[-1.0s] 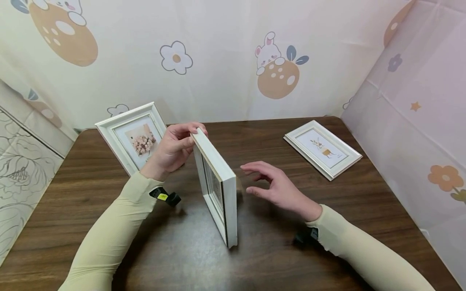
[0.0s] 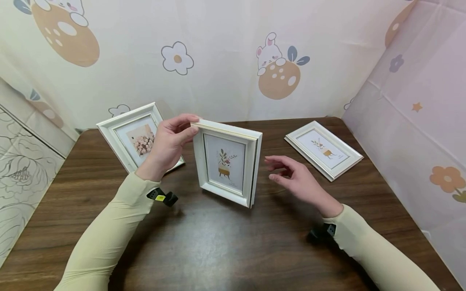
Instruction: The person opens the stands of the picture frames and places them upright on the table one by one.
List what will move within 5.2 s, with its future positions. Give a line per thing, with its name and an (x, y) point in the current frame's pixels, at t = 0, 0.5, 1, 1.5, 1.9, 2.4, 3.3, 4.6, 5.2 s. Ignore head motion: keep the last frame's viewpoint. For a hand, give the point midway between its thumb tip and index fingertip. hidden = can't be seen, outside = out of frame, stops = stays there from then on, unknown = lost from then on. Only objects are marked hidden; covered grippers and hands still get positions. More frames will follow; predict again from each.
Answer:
white picture frame with potted plant print: (226, 163) (227, 151) (226, 140) (228, 138) (225, 135) stops
left hand: (205, 124) (208, 118) (208, 112) (211, 107) (209, 103) (208, 102) (199, 121) (213, 177) (203, 175)
right hand: (275, 167) (279, 162) (274, 171) (270, 175) (270, 175) (271, 175) (286, 157) (326, 126) (325, 118)

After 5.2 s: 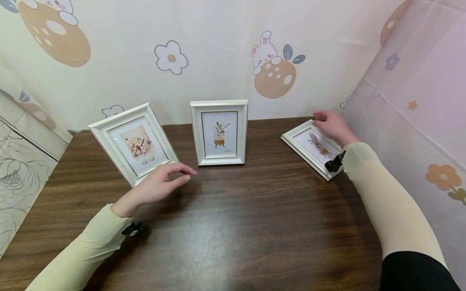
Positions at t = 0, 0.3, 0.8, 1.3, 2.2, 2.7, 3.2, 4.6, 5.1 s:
white picture frame with potted plant print: (319, 149) (319, 149) (319, 149) (318, 149) (322, 148) (327, 148) (324, 154) (318, 158) (309, 163)
left hand: (199, 177) (200, 176) (204, 180) (206, 183) (208, 183) (205, 183) (205, 184) (204, 179) (217, 169)
right hand: (321, 117) (321, 120) (318, 121) (318, 122) (326, 115) (334, 112) (342, 116) (348, 108) (335, 114)

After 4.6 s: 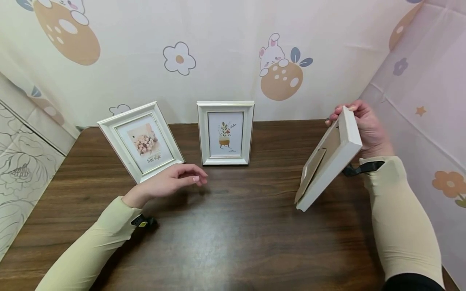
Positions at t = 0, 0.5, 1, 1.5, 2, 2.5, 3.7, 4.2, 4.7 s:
white picture frame with potted plant print: (326, 160) (317, 164) (307, 163) (305, 161) (303, 159) (304, 158) (306, 163) (311, 168) (311, 167)
left hand: (209, 179) (223, 169) (259, 175) (284, 181) (288, 186) (289, 185) (284, 182) (281, 181) (279, 180)
right hand: (355, 112) (342, 117) (336, 120) (335, 119) (335, 117) (337, 117) (338, 121) stops

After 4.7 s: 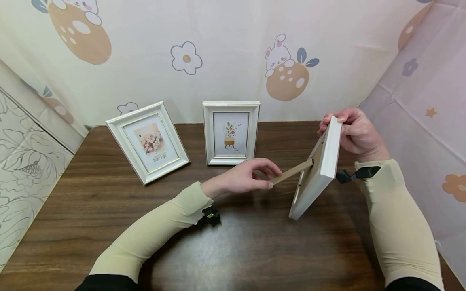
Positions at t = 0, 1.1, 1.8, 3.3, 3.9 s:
white picture frame with potted plant print: (317, 168) (322, 162) (317, 147) (314, 135) (315, 135)
left hand: (284, 181) (248, 179) (225, 183) (202, 174) (206, 174)
right hand: (346, 125) (362, 124) (365, 114) (361, 114) (365, 114)

